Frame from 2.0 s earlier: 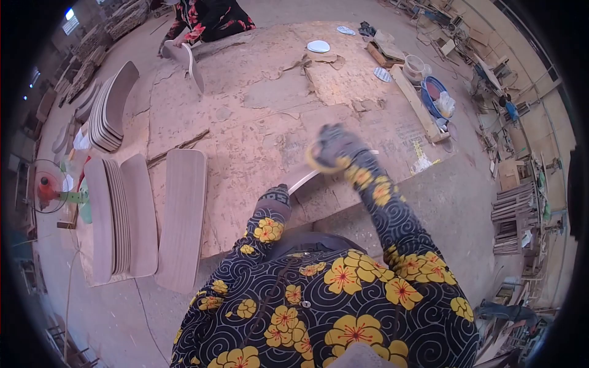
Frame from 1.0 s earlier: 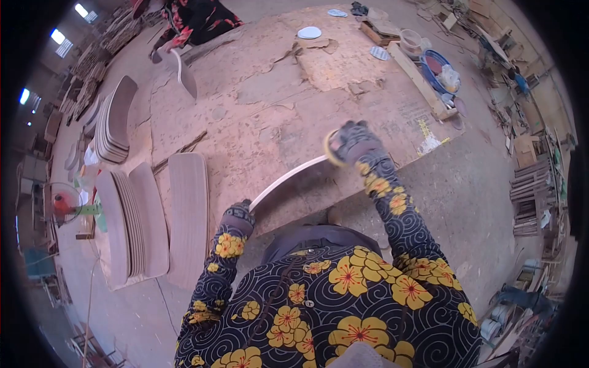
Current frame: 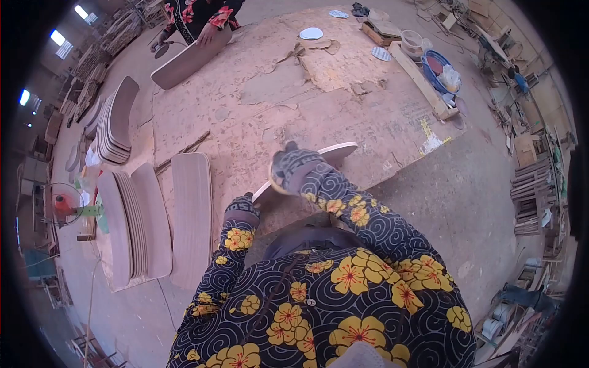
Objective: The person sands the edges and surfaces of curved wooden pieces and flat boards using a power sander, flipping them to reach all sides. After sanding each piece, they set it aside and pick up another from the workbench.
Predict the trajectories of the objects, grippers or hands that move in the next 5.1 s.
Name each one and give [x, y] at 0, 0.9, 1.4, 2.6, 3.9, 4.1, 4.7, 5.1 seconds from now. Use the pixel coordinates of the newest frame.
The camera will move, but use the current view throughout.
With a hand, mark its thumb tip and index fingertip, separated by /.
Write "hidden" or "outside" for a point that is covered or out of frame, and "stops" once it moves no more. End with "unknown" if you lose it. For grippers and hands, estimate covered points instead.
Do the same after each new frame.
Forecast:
curved wooden panel: [313, 156] [307, 169] [307, 163] [303, 168] [290, 170] stops
power sander with yellow pad: [283, 173] [335, 144] [363, 156] [344, 139] [367, 144] [352, 140] [310, 155] [363, 142]
left hand: [257, 205]/[249, 197] [276, 184]/[269, 172] stops
right hand: [280, 172]/[290, 167] [332, 139]/[336, 130] [361, 145]/[362, 144] [341, 129]/[341, 122] [365, 133]/[365, 135] [347, 135]/[349, 120] [311, 155]/[313, 143] [360, 142]/[362, 130]

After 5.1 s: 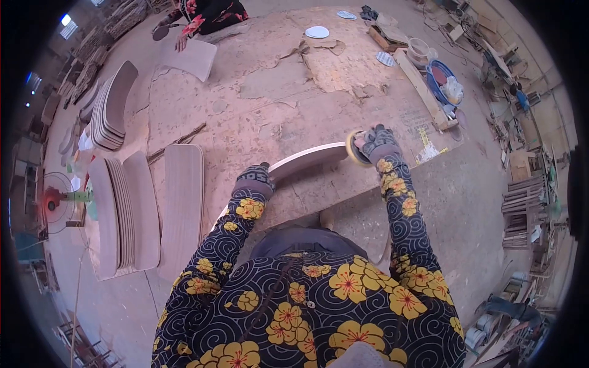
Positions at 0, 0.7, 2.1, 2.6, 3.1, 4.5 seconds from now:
curved wooden panel: [283, 170] [264, 185] [275, 165] [270, 164] [294, 178] [287, 187]
power sander with yellow pad: [362, 147] [292, 163] [360, 167] [378, 207] [360, 177] [359, 150]
left hand: [272, 178]/[263, 165] [249, 200]/[240, 196] [241, 186]/[234, 169] [243, 204]/[250, 184] [257, 200]/[255, 186] [249, 198]/[241, 186]
right hand: [359, 146]/[362, 135] [288, 163]/[293, 152] [363, 164]/[367, 157] [376, 204]/[392, 197] [360, 186]/[377, 163] [355, 143]/[363, 135]

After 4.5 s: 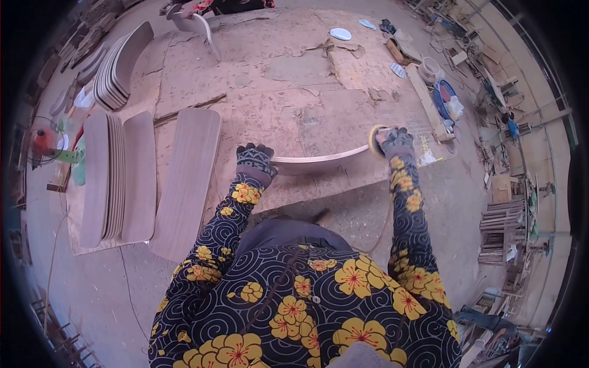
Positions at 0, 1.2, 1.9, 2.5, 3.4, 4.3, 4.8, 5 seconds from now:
curved wooden panel: [315, 164] [312, 163] [319, 160] [322, 156] [328, 138] [337, 158] stops
power sander with yellow pad: [382, 141] [377, 136] [384, 131] [384, 129] [306, 134] [381, 124] [371, 139] [397, 125]
left hand: [275, 169]/[268, 157] [275, 169]/[267, 155] [302, 167]/[295, 154] [305, 164]/[295, 150] [277, 149]/[268, 131] [329, 167]/[321, 155] stops
right hand: [380, 134]/[386, 129] [373, 135]/[377, 128] [386, 134]/[386, 128] [387, 133]/[385, 127] [300, 149]/[301, 135] [379, 121]/[381, 114] [371, 149]/[367, 144] [398, 125]/[400, 115]

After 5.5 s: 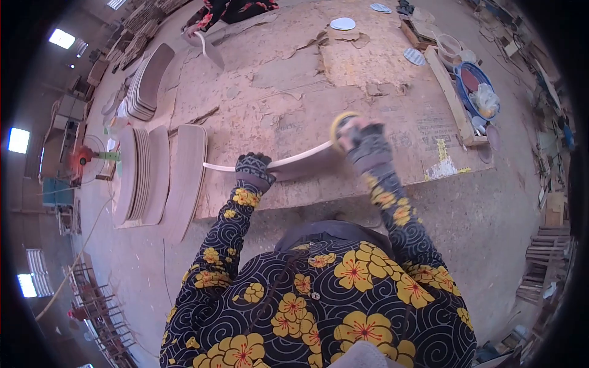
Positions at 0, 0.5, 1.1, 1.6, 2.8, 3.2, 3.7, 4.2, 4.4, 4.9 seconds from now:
curved wooden panel: [285, 166] [285, 167] [286, 169] [283, 169] [319, 166] [314, 167] [318, 177] stops
power sander with yellow pad: [347, 132] [324, 143] [334, 137] [329, 146] [369, 242] [365, 226] [362, 230] [365, 231] [360, 223] [358, 220]
left hand: [274, 175]/[267, 164] [275, 176]/[266, 166] [275, 179]/[267, 169] [274, 180]/[267, 169] [326, 188]/[337, 183] [324, 193]/[334, 186] [328, 198]/[336, 185] [328, 195]/[336, 182] [329, 197]/[336, 182] [330, 196]/[340, 178]
right hand: [347, 138]/[354, 122] [322, 159]/[318, 142] [332, 142]/[334, 125] [322, 135]/[324, 123] [366, 242]/[389, 242] [363, 223]/[378, 221] [372, 227]/[375, 226] [374, 229]/[378, 228] [368, 222]/[374, 224] [372, 212]/[375, 215]

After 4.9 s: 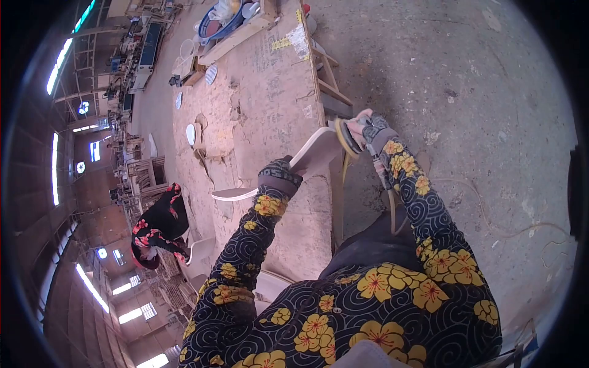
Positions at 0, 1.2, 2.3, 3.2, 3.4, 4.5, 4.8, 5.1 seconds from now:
curved wooden panel: [279, 179] [281, 180] [281, 189] [286, 183] [284, 184] [282, 184] [277, 185] [270, 189]
power sander with yellow pad: [352, 136] [355, 135] [329, 134] [350, 115] [329, 130] [337, 129] [340, 125] [303, 143]
left hand: [303, 171]/[289, 158] [304, 171]/[291, 161] [309, 178]/[297, 172] [307, 175]/[296, 173] [307, 177]/[296, 174] [306, 173]/[292, 166] [302, 174]/[290, 163] [300, 175]/[289, 160]
right hand: [340, 119]/[349, 115] [349, 124]/[356, 118] [323, 133]/[320, 116] [346, 105]/[349, 100] [325, 122]/[324, 107] [333, 119]/[336, 110] [335, 115]/[341, 110] [298, 154]/[302, 135]

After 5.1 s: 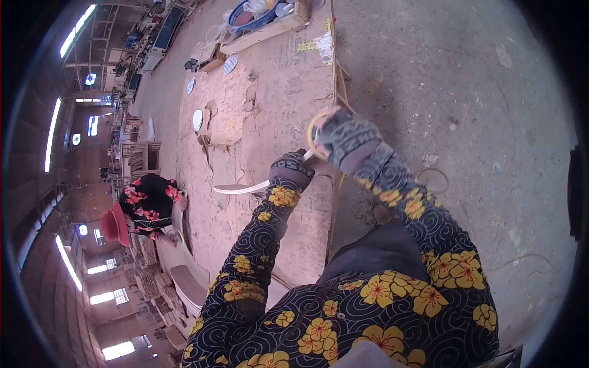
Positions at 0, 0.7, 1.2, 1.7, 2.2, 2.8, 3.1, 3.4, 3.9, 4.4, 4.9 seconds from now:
curved wooden panel: [279, 178] [275, 178] [271, 184] [270, 187] [272, 187] [282, 183] [288, 179] [289, 178] [291, 179] [287, 180] [278, 183]
power sander with yellow pad: [324, 134] [327, 137] [322, 143] [329, 144] [315, 148] [359, 124] [364, 135] [347, 122] [357, 129] [359, 133] [340, 122]
left hand: [312, 168]/[302, 153] [311, 165]/[301, 151] [308, 167]/[302, 156] [306, 171]/[303, 159] [306, 170]/[305, 159] [310, 170]/[306, 162] [314, 167]/[304, 165] [316, 167]/[306, 165] [315, 167]/[305, 170] [314, 167]/[303, 166] [309, 167]/[300, 157]
right hand: [318, 144]/[324, 127] [328, 152]/[328, 133] [321, 154]/[324, 126] [325, 150]/[329, 124] [311, 154]/[311, 127] [351, 117]/[352, 109] [357, 126]/[358, 123] [345, 114]/[344, 107] [350, 120]/[351, 118] [350, 121]/[354, 119] [338, 116]/[342, 101]

